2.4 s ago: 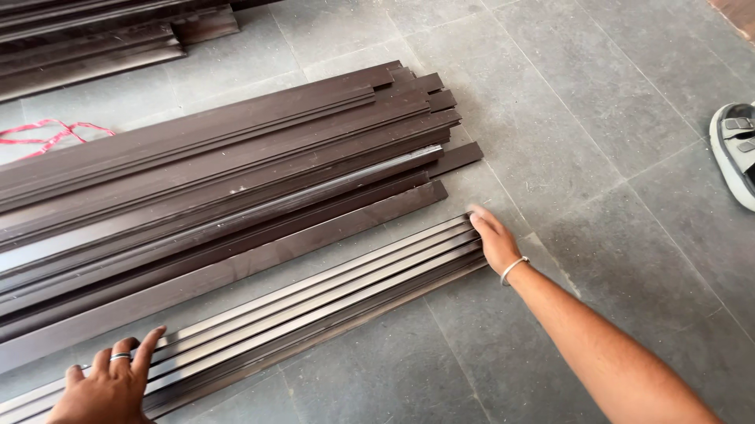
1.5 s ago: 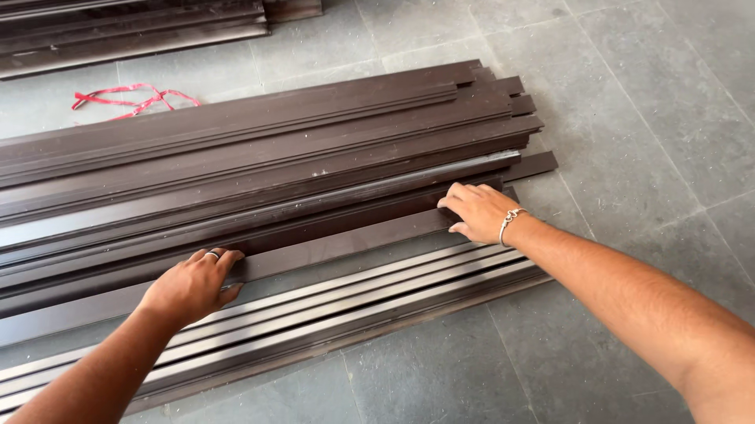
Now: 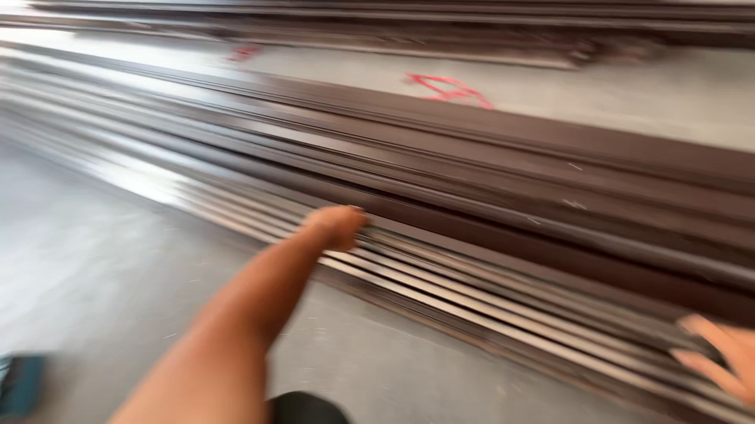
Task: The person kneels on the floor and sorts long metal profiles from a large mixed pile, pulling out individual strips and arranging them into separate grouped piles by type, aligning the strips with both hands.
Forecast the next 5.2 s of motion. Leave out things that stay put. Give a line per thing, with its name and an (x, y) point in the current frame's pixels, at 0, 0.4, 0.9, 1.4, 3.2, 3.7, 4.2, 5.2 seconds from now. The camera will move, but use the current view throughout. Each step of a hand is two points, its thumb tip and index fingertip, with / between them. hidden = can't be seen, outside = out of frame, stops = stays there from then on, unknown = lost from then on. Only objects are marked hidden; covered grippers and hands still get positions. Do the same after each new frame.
brown metal profile with worn tan edge: (507, 280) (510, 279) (561, 287) stops
dark brown metal profile: (519, 245) (519, 245) (519, 245) (548, 261) (413, 239) (406, 247) (488, 260) (533, 264)
left hand: (351, 245)/(366, 227) (361, 242)/(371, 228) (364, 247)/(367, 232) (367, 236)/(371, 236) (374, 239)/(374, 228) (358, 247)/(353, 235) (363, 223)/(364, 220) (377, 235)/(371, 218)
right hand: (678, 356)/(677, 318) (678, 354)/(685, 336) outside outside unknown

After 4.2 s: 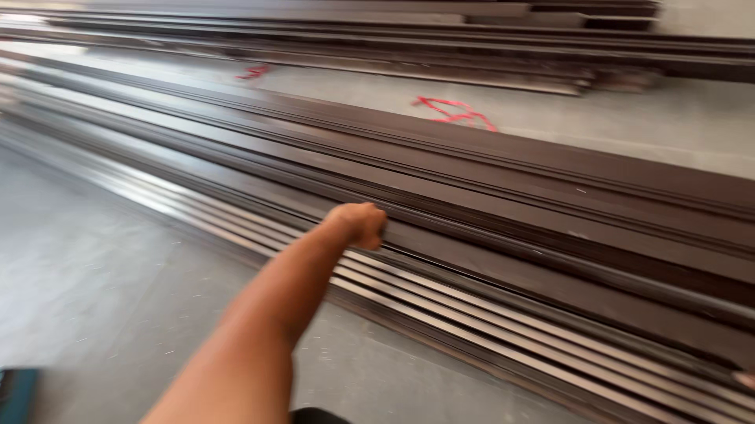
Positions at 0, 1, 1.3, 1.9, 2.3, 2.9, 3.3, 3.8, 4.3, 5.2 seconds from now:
dark brown metal profile: (495, 277) (511, 281) (519, 289) (514, 290) (512, 304) (523, 313) (529, 312) stops
left hand: (373, 238)/(375, 236) (386, 250)/(380, 234) (393, 258)/(392, 235) (393, 256)/(388, 232) (399, 272)/(381, 254) (393, 277)/(380, 265) (398, 279)/(390, 260) (396, 282)/(390, 262) (399, 273)/(388, 264) (399, 280)/(389, 263)

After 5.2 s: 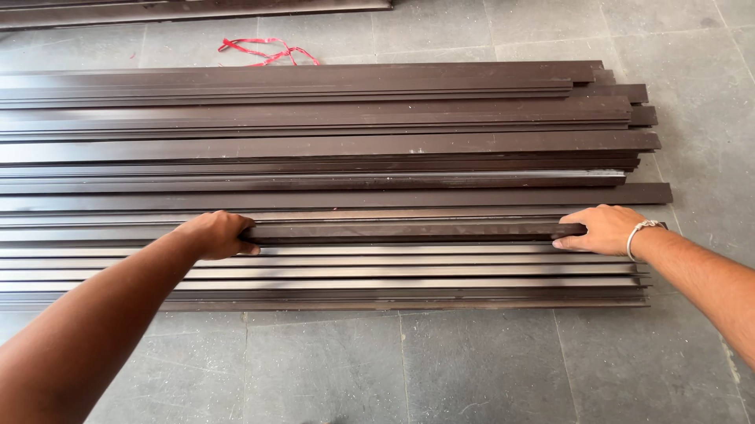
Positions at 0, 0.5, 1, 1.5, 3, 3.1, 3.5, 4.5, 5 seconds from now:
brown metal profile with worn tan edge: (401, 216) (401, 216) (396, 219) (428, 212) stops
dark brown metal profile: (407, 231) (407, 239) (413, 246) stops
flat brown metal strip: (401, 197) (401, 197) (401, 197) (421, 203) (424, 204) (422, 204) (420, 206) (418, 208) (426, 215)
brown metal profile with gray-streaked edge: (401, 178) (401, 178) (401, 178) (401, 178) (401, 178) (401, 178) (401, 178) (425, 185) (433, 188)
left hand: (262, 253)/(247, 238) (268, 258)/(251, 239) (273, 245)/(249, 235) (278, 230)/(255, 222) (284, 216)/(274, 204) (284, 218)/(273, 205) (285, 220)/(274, 207) (287, 199)/(277, 186) (298, 222)/(288, 194)
right hand: (556, 246)/(563, 225) (542, 247)/(562, 235) (568, 217)/(584, 221) (656, 220)/(664, 192) (661, 214)/(664, 190) (654, 214)/(653, 192) (620, 219)/(617, 199) (611, 200)/(628, 188) (611, 232)/(611, 227)

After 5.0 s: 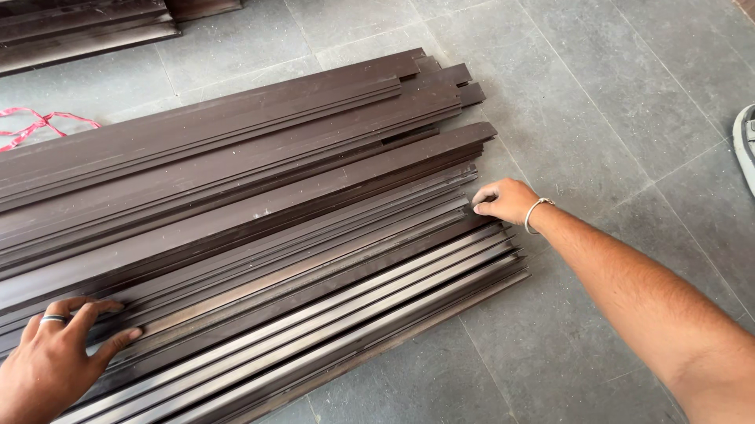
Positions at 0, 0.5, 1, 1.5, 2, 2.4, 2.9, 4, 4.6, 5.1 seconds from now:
flat brown metal strip: (301, 258) (290, 258) (290, 249) (275, 258) stops
brown metal profile with gray-streaked edge: (295, 237) (295, 237) (295, 237) (287, 230) (281, 227) (278, 230) (280, 227) (158, 294) (95, 341) (262, 303)
left hand: (137, 335)/(110, 306) (135, 333)/(107, 305) (138, 322)/(108, 297) (136, 326)/(103, 301) (100, 320)/(59, 291) (86, 332)/(49, 307) (82, 325)/(46, 287) outside outside outside
right hand: (477, 210)/(475, 204) (466, 215)/(467, 210) (464, 209)/(466, 204) (468, 176)/(475, 160) (477, 159)/(478, 141) (478, 159)/(480, 145) (479, 152)/(479, 135) unknown

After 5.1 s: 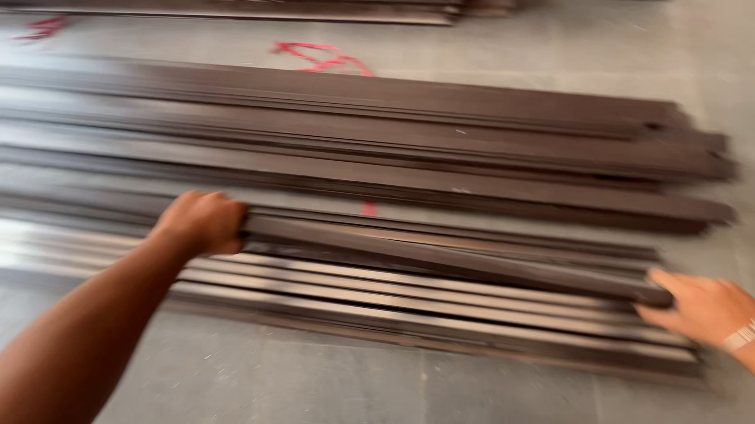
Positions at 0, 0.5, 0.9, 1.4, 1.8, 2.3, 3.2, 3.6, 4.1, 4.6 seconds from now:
brown metal profile with worn tan edge: (448, 243) (448, 243) (448, 243) (448, 243) (423, 235) (428, 221) (433, 229) stops
flat brown metal strip: (448, 232) (448, 232) (448, 232) (448, 232) (417, 227) (426, 214) (433, 219) stops
brown metal profile with gray-streaked edge: (442, 261) (422, 267) (450, 227) (438, 196) (432, 212) (438, 234) (435, 252) (433, 249) (432, 249) (428, 243)
left hand: (234, 238)/(229, 229) (236, 258)/(241, 238) (278, 232)/(267, 216) (286, 210)/(273, 196) (268, 213)/(254, 197) (272, 234)/(251, 218) (266, 248)/(259, 223) (249, 241)/(260, 212) (250, 238)/(255, 215) (263, 237)/(268, 213)
right hand: (638, 311)/(657, 286) (636, 313)/(664, 294) (670, 268)/(706, 240) (638, 285)/(645, 259) (605, 263)/(617, 249) (607, 272)/(636, 283) (675, 293)/(711, 269) (680, 291)/(693, 264) (677, 290)/(690, 267) (693, 289)/(699, 272)

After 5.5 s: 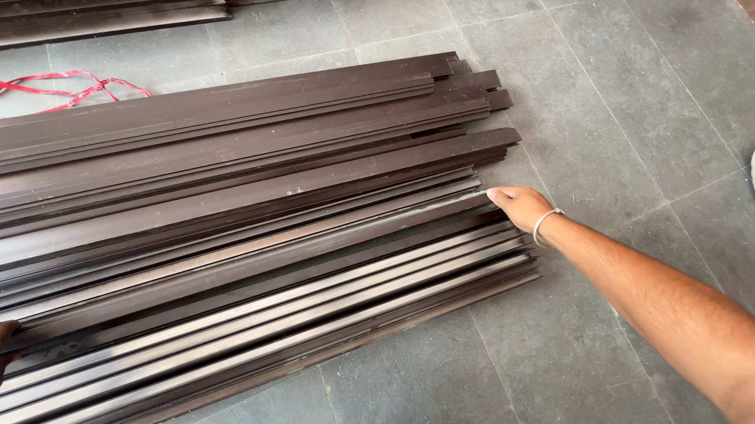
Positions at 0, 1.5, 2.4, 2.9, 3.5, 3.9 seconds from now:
brown metal profile with gray-streaked edge: (271, 257) (276, 257) (287, 255) (291, 264) (340, 254) (313, 275)
left hand: (59, 332)/(60, 296) (47, 312)/(60, 307) (58, 333)/(83, 300) (84, 344)/(83, 303) (357, 235)/(346, 211) (439, 209)/(438, 198)
right hand: (493, 194)/(495, 194) (486, 200)/(486, 195) (486, 212)/(486, 191) (491, 218)/(490, 197) (486, 222)/(487, 201) (487, 229)/(486, 205)

